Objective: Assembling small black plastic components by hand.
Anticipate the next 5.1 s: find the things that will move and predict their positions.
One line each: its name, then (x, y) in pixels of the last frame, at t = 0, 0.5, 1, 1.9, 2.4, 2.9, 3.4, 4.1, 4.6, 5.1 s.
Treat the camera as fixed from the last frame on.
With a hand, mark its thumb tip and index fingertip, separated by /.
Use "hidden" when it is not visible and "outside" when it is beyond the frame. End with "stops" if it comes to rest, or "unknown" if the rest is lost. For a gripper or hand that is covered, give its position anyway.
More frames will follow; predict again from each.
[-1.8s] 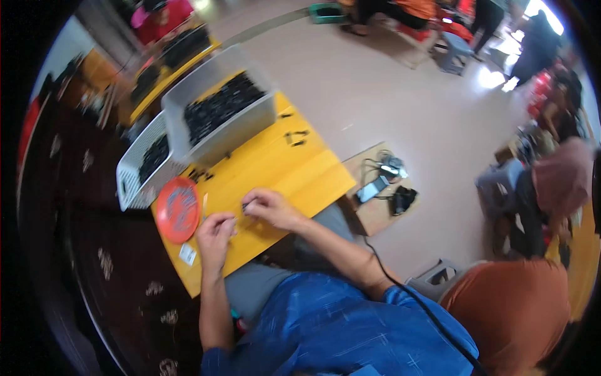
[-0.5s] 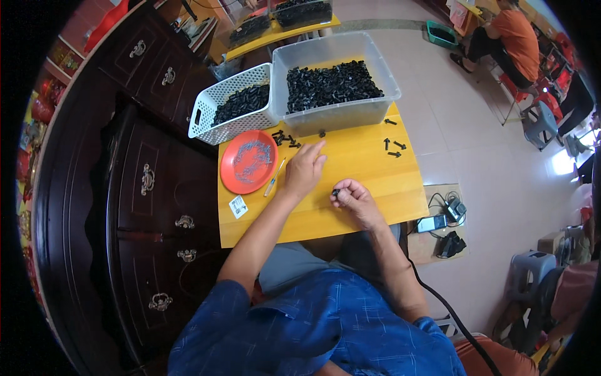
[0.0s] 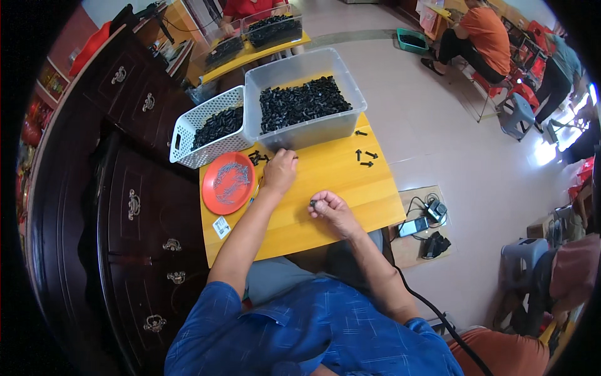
black plastic housing: (313, 203) (314, 202) (313, 205) hidden hidden (311, 197) (309, 192) (317, 197) (318, 202) (318, 203)
left hand: (296, 160)/(293, 158) (295, 185)/(295, 185) (309, 207)/(312, 203) (306, 209)/(306, 207) (310, 200)/(312, 193) (312, 202)/(314, 185) (312, 196)/(310, 184) (325, 203)/(323, 190) (326, 210)/(328, 197) (325, 209)/(326, 198)
right hand: (317, 203)/(314, 200) (319, 203)/(315, 200) (319, 203)/(315, 199) (313, 209)/(313, 207) (315, 200)/(313, 197) (318, 196)/(313, 198) (330, 191)/(319, 194) (327, 192)/(315, 195) stops

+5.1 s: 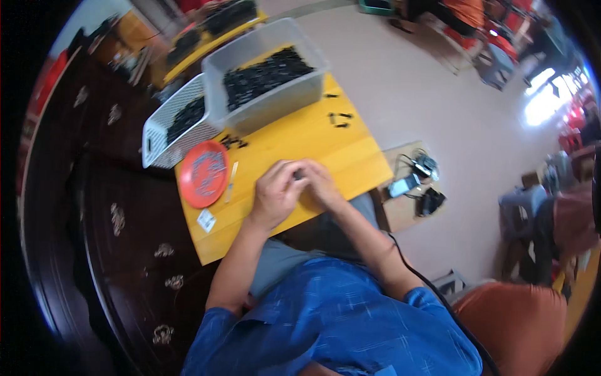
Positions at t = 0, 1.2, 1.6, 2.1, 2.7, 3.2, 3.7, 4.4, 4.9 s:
handful of black plastic parts: hidden hidden hidden hidden hidden hidden (265, 57) (306, 129) (303, 149)
left hand: (304, 179)/(303, 167) (190, 141)/(190, 133) (216, 181)/(214, 174) (221, 178)/(220, 177) (238, 208)/(237, 204) (262, 221)/(262, 217) (261, 219)/(261, 217) (314, 174)/(274, 146) (304, 170)/(281, 142)
right hand: (304, 164)/(293, 171) (313, 160)/(303, 166) (311, 161)/(301, 167) (292, 131)/(287, 134) (267, 102)/(278, 72) (277, 96)/(278, 89) (265, 69)/(265, 63) (297, 138)/(298, 128) (298, 150)/(297, 139)

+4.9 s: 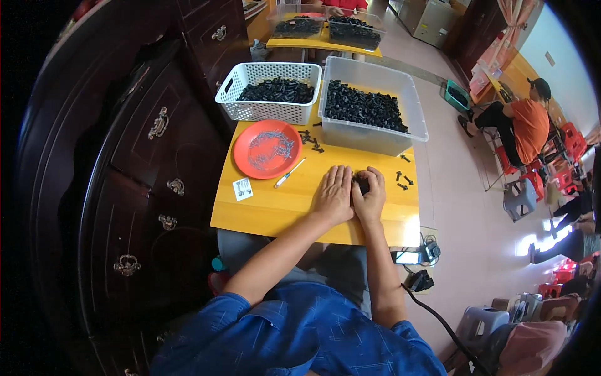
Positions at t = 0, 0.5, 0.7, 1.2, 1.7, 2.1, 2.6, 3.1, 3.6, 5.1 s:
handful of black plastic parts: (362, 184) (357, 186) (359, 186) (355, 186) (360, 186) (360, 189) (359, 185) (334, 180) stops
left hand: (349, 200)/(346, 167) (354, 201)/(344, 164) (350, 197)/(345, 163) (337, 181)/(335, 158) (355, 192)/(351, 168) (349, 163)/(348, 143) (331, 180)/(335, 164) (319, 193)/(321, 178) (314, 197)/(314, 181) (313, 211)/(313, 192)
right hand: (358, 182)/(363, 174) (370, 178)/(373, 164) (381, 177)/(380, 162) (394, 177)/(383, 161) (389, 177)/(378, 160) (389, 178)/(382, 162) (381, 172)/(378, 160) (343, 165)/(345, 155) (343, 169)/(341, 160) (365, 131)/(380, 126)

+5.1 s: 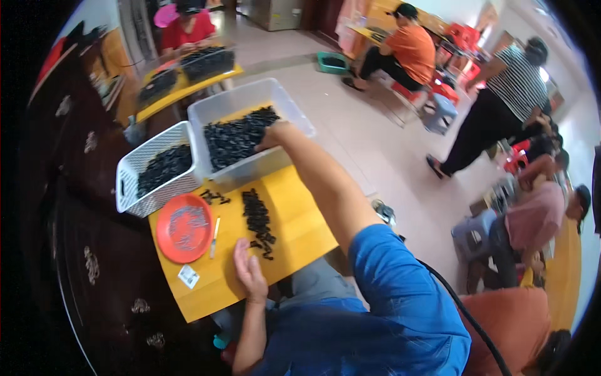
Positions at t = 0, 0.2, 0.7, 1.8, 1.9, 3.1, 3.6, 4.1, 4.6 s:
handful of black plastic parts: hidden hidden hidden (274, 123) (281, 130) (259, 214) (272, 210) stops
left hand: (259, 255)/(248, 239) (254, 254)/(242, 238) (255, 255)/(242, 239) (258, 251)/(244, 235) (260, 251)/(245, 233) (265, 247)/(239, 227) (247, 228)/(230, 212) (244, 214)/(234, 199) (247, 196)/(243, 182)
right hand: (264, 153)/(276, 138) (256, 153)/(270, 144) (269, 139)/(272, 135) (275, 102)/(270, 116) (280, 109)/(273, 124) (256, 214)/(261, 206) (269, 204)/(267, 188) (280, 191)/(275, 177) (273, 186)/(263, 176)

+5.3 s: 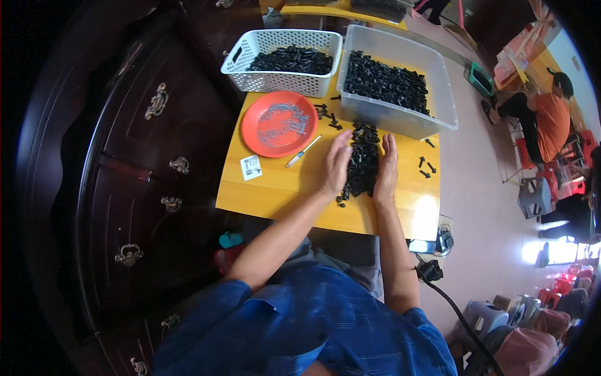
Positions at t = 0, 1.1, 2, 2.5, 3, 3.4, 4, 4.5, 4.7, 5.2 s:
tiny metal spring: hidden hidden hidden hidden hidden hidden (339, 196) (343, 191) (349, 191) (370, 187)
left hand: (347, 147)/(349, 132) (280, 142)/(278, 140) (288, 158)/(288, 152) (297, 174)/(297, 170) (306, 182)/(308, 178) (307, 181)/(309, 177) (334, 197)/(337, 193) (338, 193)/(340, 188) (343, 192)/(345, 188) (367, 187)/(367, 186)
right hand: (400, 153)/(396, 133) (363, 194)/(369, 185) (367, 189)/(373, 187) (376, 187)/(381, 186) (376, 188)/(381, 184) (376, 188)/(380, 185) (375, 190)/(379, 182) (374, 191)/(376, 185) stops

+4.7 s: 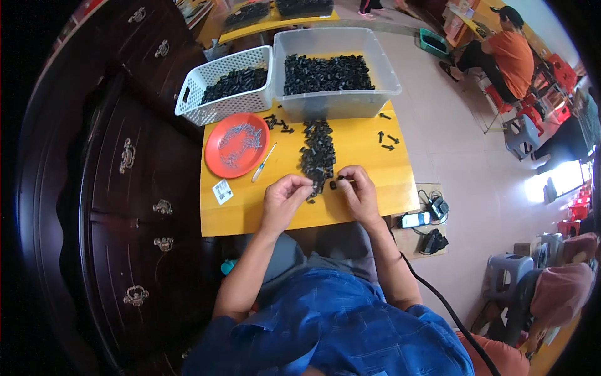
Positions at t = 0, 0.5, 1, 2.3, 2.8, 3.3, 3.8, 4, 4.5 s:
tiny metal spring: (314, 186) (334, 177) hidden hidden hidden hidden hidden hidden hidden
black plastic housing: (342, 179) (340, 181) (343, 180) (351, 175) (345, 179) (337, 190) (336, 191) (335, 192) (335, 196)
small black plastic insert: hidden hidden hidden (316, 202) (313, 199) (302, 191) (319, 190) (323, 193) (329, 197)
left hand: (309, 189)/(310, 185) (330, 177)/(331, 177) (337, 180)/(338, 179) (312, 206)/(313, 199) (314, 204)/(311, 202) (304, 195)/(300, 189) (317, 195)/(319, 186) (323, 196)/(324, 187) (325, 198)/(326, 194)
right hand: (342, 181)/(343, 175) (343, 184)/(343, 176) (343, 184)/(342, 178) (353, 180)/(351, 170) (349, 183)/(346, 175) (340, 194)/(336, 186) (340, 194)/(337, 187) (339, 195)/(336, 187) (338, 197)/(335, 192)

